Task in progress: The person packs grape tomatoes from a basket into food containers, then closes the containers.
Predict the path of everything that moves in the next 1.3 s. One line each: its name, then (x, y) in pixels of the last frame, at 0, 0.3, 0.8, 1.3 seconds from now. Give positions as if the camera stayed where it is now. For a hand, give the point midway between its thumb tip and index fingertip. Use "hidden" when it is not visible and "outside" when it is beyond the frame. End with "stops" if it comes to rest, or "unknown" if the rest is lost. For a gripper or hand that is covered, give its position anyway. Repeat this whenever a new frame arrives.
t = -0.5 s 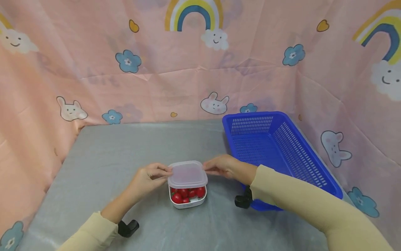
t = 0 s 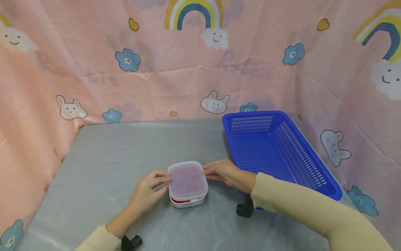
left hand: (177, 182) (174, 179) (178, 184) (177, 168)

